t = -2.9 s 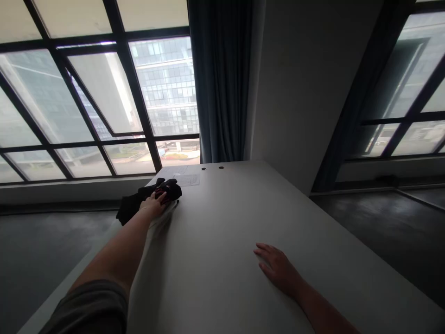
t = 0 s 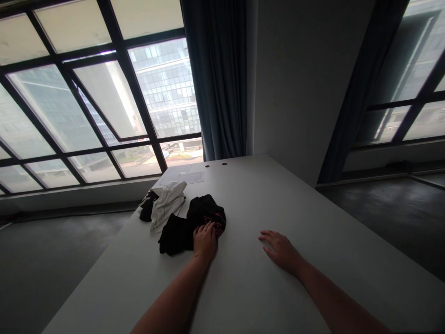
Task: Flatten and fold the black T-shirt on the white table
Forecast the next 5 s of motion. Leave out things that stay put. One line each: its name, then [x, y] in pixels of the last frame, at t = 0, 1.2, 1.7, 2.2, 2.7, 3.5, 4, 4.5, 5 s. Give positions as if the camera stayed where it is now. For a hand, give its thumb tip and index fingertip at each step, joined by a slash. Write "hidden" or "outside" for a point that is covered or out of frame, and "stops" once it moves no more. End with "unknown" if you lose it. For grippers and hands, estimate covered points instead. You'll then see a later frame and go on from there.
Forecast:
black T-shirt with pink lettering: [197, 223] [232, 235] [230, 238] [231, 238] [231, 238] [230, 238] [231, 240] [227, 232] [229, 232]
left hand: [212, 229]/[215, 223] [220, 230]/[219, 222] [225, 234]/[224, 224] [227, 236]/[227, 239] [231, 240]/[225, 239] [218, 230]/[220, 232] [217, 229]/[219, 231] [178, 219]/[181, 219] [205, 225]/[198, 217]
right hand: [265, 248]/[258, 240] [252, 229]/[248, 225] [246, 238]/[245, 217] [247, 237]/[251, 214] [247, 238]/[247, 221] [254, 238]/[246, 223] [253, 231]/[252, 228] [273, 218]/[272, 219] [253, 238]/[257, 213]

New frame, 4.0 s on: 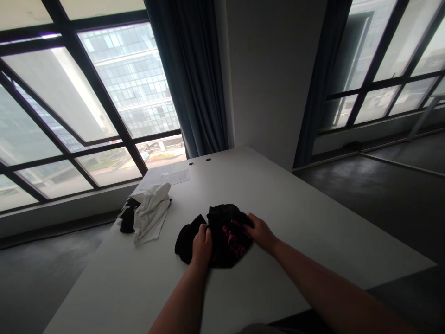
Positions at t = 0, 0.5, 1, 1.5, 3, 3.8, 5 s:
black T-shirt with pink lettering: [222, 237] [218, 230] [220, 229] [219, 229] [221, 229] [231, 254] [229, 248]
left hand: [207, 229]/[210, 230] [165, 226]/[168, 225] [194, 226]/[186, 219] [190, 225]/[187, 221] [195, 226]/[189, 215] [210, 234]/[215, 228] [209, 236]/[212, 231]
right hand: [244, 224]/[241, 221] [260, 208]/[259, 209] [244, 230]/[245, 205] [244, 224]/[245, 208] [244, 226]/[244, 206] [247, 217]/[252, 202] [245, 221]/[243, 215]

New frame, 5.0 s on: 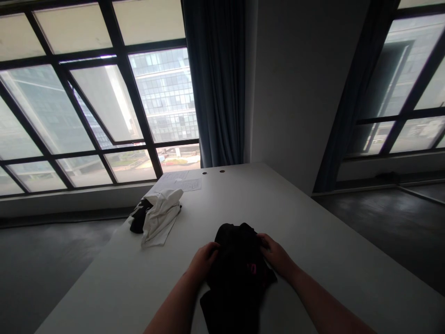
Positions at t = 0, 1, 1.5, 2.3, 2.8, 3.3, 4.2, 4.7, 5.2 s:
black T-shirt with pink lettering: [236, 271] [237, 262] [247, 255] [246, 251] [247, 251] [246, 253] [246, 258] [249, 264] [250, 263]
left hand: [216, 252]/[220, 247] [197, 238]/[201, 234] [205, 247]/[207, 241] [203, 243]/[204, 244] [207, 250]/[207, 255] [211, 248]/[212, 233] [209, 253]/[213, 252] [221, 256]/[224, 243] [215, 247]/[217, 233]
right hand: [257, 244]/[255, 237] [270, 237]/[269, 230] [313, 231]/[315, 228] [266, 240]/[263, 227] [268, 238]/[266, 227] [268, 241]/[269, 241] [265, 238]/[262, 238] [265, 239]/[261, 237] [269, 237]/[265, 235]

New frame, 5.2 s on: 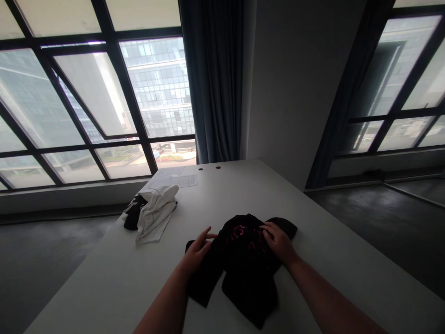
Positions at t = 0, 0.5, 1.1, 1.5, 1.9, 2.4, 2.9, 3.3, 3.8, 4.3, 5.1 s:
left hand: [211, 243]/[213, 229] [224, 258]/[225, 250] [213, 246]/[209, 246] [198, 236]/[200, 227] [203, 244]/[203, 232] [202, 240]/[199, 224] [209, 244]/[214, 239] [208, 245]/[210, 238] [201, 236]/[205, 233] [200, 237]/[203, 235] [184, 226]/[183, 229]
right hand: [264, 232]/[260, 230] [261, 237]/[256, 230] [260, 236]/[255, 230] [259, 232]/[255, 232] [256, 236]/[248, 231] [254, 233]/[252, 234] [252, 245]/[248, 246] [255, 235]/[251, 240] [253, 238]/[252, 238] [261, 235]/[261, 231] [280, 227]/[286, 227]

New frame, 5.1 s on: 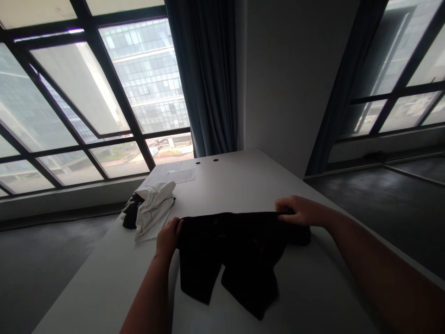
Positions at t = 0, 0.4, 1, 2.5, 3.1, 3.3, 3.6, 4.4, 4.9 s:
black T-shirt with pink lettering: [241, 250] [241, 235] [242, 236] [244, 236] [244, 236] [244, 235] [244, 236] [244, 235] [242, 232]
left hand: [181, 222]/[181, 225] [190, 196]/[189, 195] [212, 215]/[206, 208] [186, 218]/[185, 210] [168, 232]/[170, 234] [165, 230]/[164, 229] [179, 238]/[177, 226] [201, 249]/[204, 237] [185, 240]/[189, 235]
right hand: [278, 218]/[284, 217] [271, 183]/[272, 180] [248, 209]/[249, 201] [296, 206]/[298, 201] [294, 207]/[298, 202] [295, 207]/[298, 202] stops

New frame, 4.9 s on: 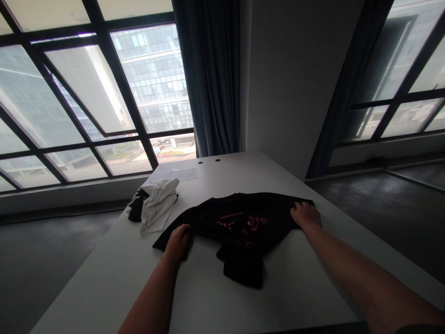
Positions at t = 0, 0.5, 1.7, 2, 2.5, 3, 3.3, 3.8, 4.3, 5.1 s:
black T-shirt with pink lettering: [242, 228] [242, 227] [237, 229] [236, 229] [237, 228] [237, 228] [237, 229] [236, 230] [234, 235] [235, 232]
left hand: [188, 233]/[192, 229] [192, 236]/[192, 223] [165, 246]/[159, 239] [164, 246]/[158, 241] [165, 240]/[158, 230] [184, 249]/[184, 235] [179, 255]/[172, 242] [207, 216]/[205, 209] [222, 207]/[219, 200] [221, 194]/[216, 189]

